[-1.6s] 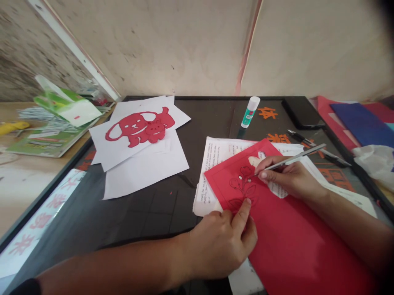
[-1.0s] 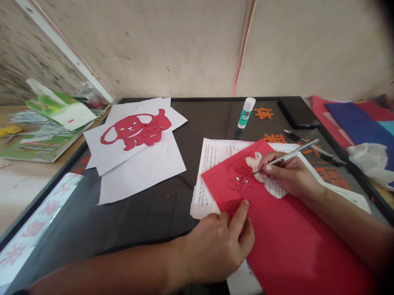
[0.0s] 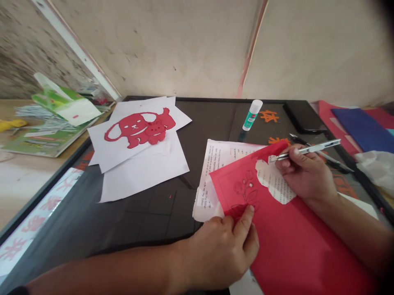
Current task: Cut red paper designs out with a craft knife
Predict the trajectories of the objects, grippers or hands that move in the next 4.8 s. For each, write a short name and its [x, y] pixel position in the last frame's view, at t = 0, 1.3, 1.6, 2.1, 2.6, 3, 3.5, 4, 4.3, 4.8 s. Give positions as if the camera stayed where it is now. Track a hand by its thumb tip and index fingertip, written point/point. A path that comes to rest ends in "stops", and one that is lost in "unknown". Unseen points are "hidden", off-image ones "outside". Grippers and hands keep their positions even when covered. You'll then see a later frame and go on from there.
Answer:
silver craft knife: [305, 151] [309, 158] [306, 159] [280, 170] [280, 174] [310, 151] hidden hidden outside [360, 160]
red paper sheet with cut design: [294, 228] [292, 231] [293, 233] [289, 232] [289, 230] [297, 228] [310, 240] [329, 262] [346, 275] [342, 278]
left hand: [242, 244]/[250, 228] [245, 245]/[251, 227] [245, 247]/[250, 227] [245, 245]/[250, 227] [244, 244]/[250, 228] [246, 217]/[244, 194] [239, 186]/[232, 161] [254, 176]/[248, 166] [259, 173]/[268, 157] [267, 162]/[256, 133]
right hand: [289, 150]/[293, 156] [287, 160]/[281, 161] [282, 163]/[278, 165] [259, 185]/[258, 185] [259, 192]/[257, 190] [295, 152]/[291, 158] outside unknown

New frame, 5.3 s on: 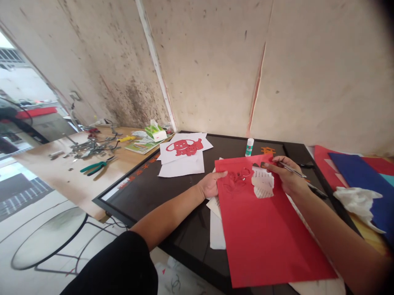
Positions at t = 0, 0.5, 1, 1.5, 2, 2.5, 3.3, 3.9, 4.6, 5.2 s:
silver craft knife: [292, 170] [291, 170] [285, 173] [301, 168] [267, 177] [261, 179] [255, 175] stops
left hand: [229, 173]/[236, 174] [227, 172]/[235, 176] [221, 171]/[218, 161] [234, 215]/[235, 201] [240, 226]/[242, 203] stops
right hand: [264, 164]/[275, 162] [264, 166]/[273, 163] [262, 170]/[271, 168] [282, 153]/[279, 153] [251, 178]/[249, 180] [243, 183]/[246, 187] [239, 183]/[241, 187] stops

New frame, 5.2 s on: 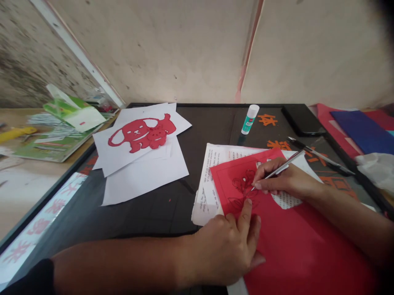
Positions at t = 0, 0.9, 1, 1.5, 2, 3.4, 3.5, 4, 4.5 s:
right hand: [252, 186]/[256, 187] [254, 187]/[254, 188] [254, 187]/[255, 187] [254, 186]/[254, 187] [254, 187]/[256, 188] [256, 185]/[257, 185] [256, 185]/[257, 185] [258, 185]/[259, 185] [261, 183]/[262, 185]

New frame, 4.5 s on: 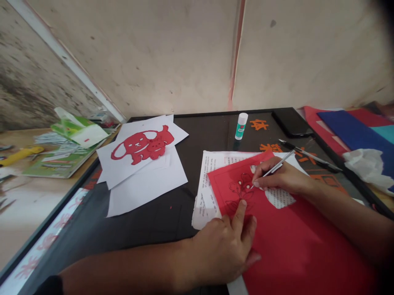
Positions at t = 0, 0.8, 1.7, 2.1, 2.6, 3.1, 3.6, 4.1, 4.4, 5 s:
silver craft knife: [273, 170] [278, 172] [289, 179] [293, 185] [298, 188] [289, 182] [293, 199] [298, 232] [299, 232] [301, 238]
red paper sheet with cut design: [288, 229] [292, 234] [292, 237] [292, 237] [294, 240] [299, 249] [298, 222] [293, 197] [289, 196] [287, 195]
cream printed backing sheet: [357, 202] [357, 202] [357, 202] [357, 202] [357, 202] outside outside [263, 267] stops
left hand: [259, 260]/[252, 219] [255, 256]/[251, 215] [254, 255]/[251, 214] [254, 254]/[251, 214] [256, 256]/[251, 214] outside/[254, 247] [274, 256]/[268, 247] [250, 209]/[261, 189] stops
right hand: [253, 184]/[255, 187] [255, 185]/[256, 186] [260, 185]/[265, 190] [262, 188]/[265, 193] [265, 189]/[271, 196] [263, 188]/[267, 194] [267, 192]/[271, 199] [268, 203]/[267, 207] [269, 204]/[266, 207] [272, 207]/[271, 213]

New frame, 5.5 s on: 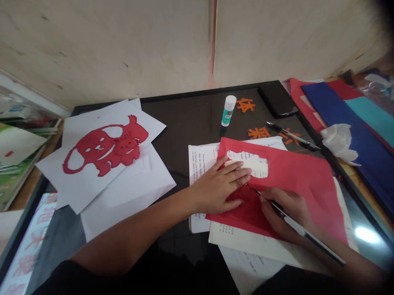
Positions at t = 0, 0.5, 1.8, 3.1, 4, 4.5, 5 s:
silver craft knife: [295, 226] [285, 235] [286, 244] [292, 249] [283, 250] [293, 259] [327, 242]
red paper sheet with cut design: [277, 184] [275, 189] [271, 189] [275, 193] [273, 192] [272, 192] [277, 193]
left hand: [244, 202]/[252, 180] [244, 203]/[252, 178] [244, 202]/[252, 179] [240, 205]/[246, 201] stops
right hand: [265, 200]/[266, 207] [261, 205]/[263, 215] [258, 207]/[261, 214] [262, 209]/[266, 217] [258, 213]/[259, 220] [260, 217]/[263, 224] [284, 214]/[278, 206]

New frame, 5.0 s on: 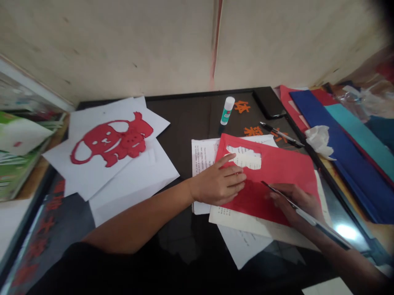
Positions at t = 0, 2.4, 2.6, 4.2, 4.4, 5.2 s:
silver craft knife: [305, 216] hidden [293, 156] [314, 180] [284, 150] [291, 148]
red paper sheet with cut design: [268, 179] [256, 177] [259, 182] [247, 179] [249, 178] [248, 174]
left hand: [237, 191]/[242, 187] [186, 133]/[201, 137] [195, 146]/[202, 133] [192, 139]/[205, 140] [194, 139]/[207, 142] [201, 151]/[207, 146]

